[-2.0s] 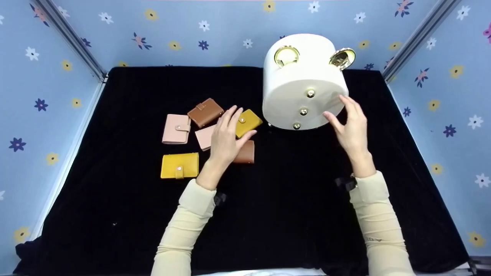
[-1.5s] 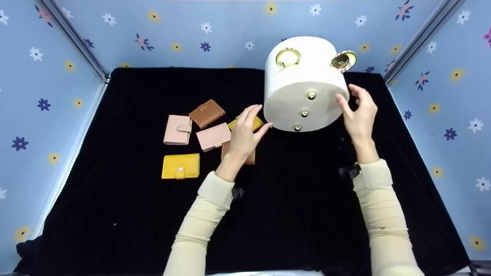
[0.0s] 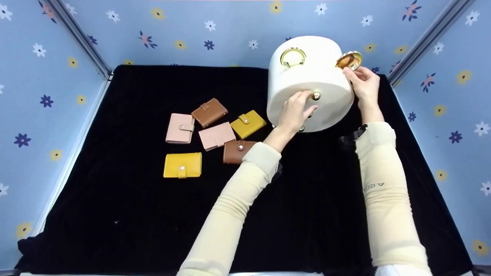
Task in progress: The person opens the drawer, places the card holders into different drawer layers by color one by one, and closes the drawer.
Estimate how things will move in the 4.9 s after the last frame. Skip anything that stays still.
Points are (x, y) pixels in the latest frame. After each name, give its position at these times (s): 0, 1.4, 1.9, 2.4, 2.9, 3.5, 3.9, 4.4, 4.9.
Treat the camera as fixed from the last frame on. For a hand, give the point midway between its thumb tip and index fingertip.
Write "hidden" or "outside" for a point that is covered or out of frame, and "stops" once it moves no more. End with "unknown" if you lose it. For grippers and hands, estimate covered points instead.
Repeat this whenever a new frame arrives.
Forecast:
white arched drawer with gold knob: (314, 92) (313, 93) (313, 100) (313, 107) (314, 111) stops
left hand: (310, 97) (312, 100) (314, 110) (315, 118) (315, 123) (303, 130) (284, 136) (257, 145) (248, 149)

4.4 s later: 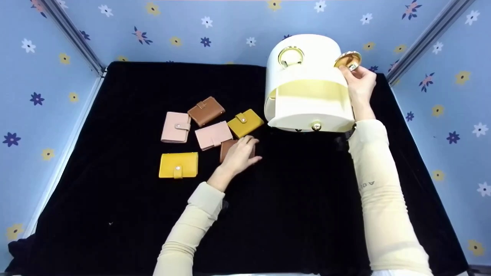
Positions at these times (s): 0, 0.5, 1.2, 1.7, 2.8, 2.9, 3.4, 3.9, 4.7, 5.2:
brown card holder with silver snap: (238, 152) (241, 152) (242, 153) (242, 154) (248, 154) (249, 151) (256, 143) (269, 128) (303, 93) (317, 82)
left hand: (254, 145) (245, 149) (245, 150) (245, 152) (251, 152) (252, 149) (259, 141) (272, 126) (305, 91) (320, 80)

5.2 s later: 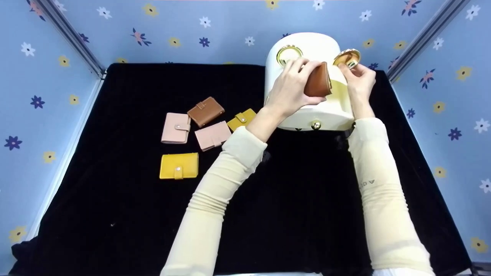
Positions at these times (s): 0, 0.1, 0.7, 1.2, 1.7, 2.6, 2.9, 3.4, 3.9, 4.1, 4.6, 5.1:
brown card holder with silver snap: (316, 81) (318, 80) (318, 91) (309, 103) stops
left hand: (319, 78) (320, 78) (321, 81) (306, 81) (278, 84) (230, 92) (219, 94) (210, 101) (204, 105) (203, 106) unknown

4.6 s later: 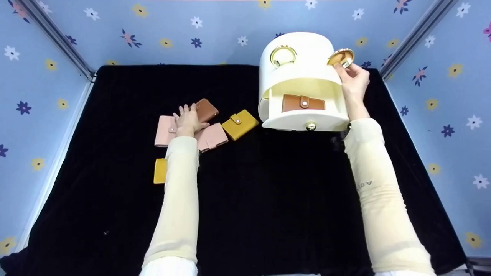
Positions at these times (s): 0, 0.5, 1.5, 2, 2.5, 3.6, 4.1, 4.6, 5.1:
brown card holder with plain strap: (203, 111) (203, 111) (205, 109) (212, 108) (219, 105) (261, 97) (286, 89) (311, 88) (320, 93)

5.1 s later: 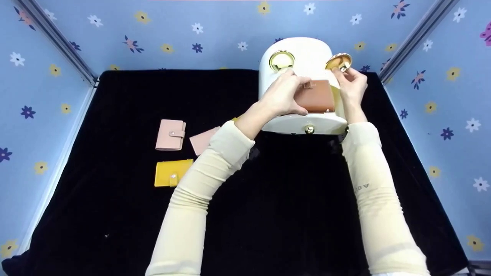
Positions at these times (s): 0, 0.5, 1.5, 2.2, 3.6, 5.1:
white arched drawer with gold knob: (305, 119) (305, 119) (305, 119) (304, 118) (304, 98) (303, 96)
brown card holder with plain strap: (314, 97) (295, 100) (295, 100) (295, 100) (295, 100) hidden
left hand: (305, 96) (307, 89) (307, 121) (304, 133) (305, 111) (300, 110)

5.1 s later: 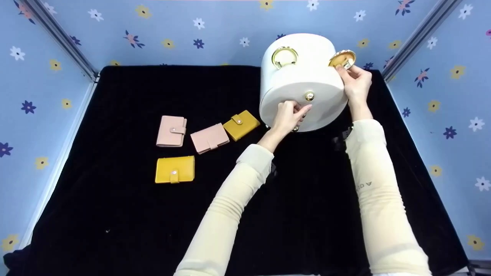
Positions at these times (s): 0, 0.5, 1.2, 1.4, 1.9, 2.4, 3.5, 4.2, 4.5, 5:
white rectangular drawer with gold knob: (309, 113) (306, 112) (304, 112) (304, 114) (304, 120) (305, 128) stops
left hand: (302, 107) (298, 114) (300, 116) (300, 119) (301, 129) (303, 139) (299, 151) (270, 156) (255, 153) (233, 140)

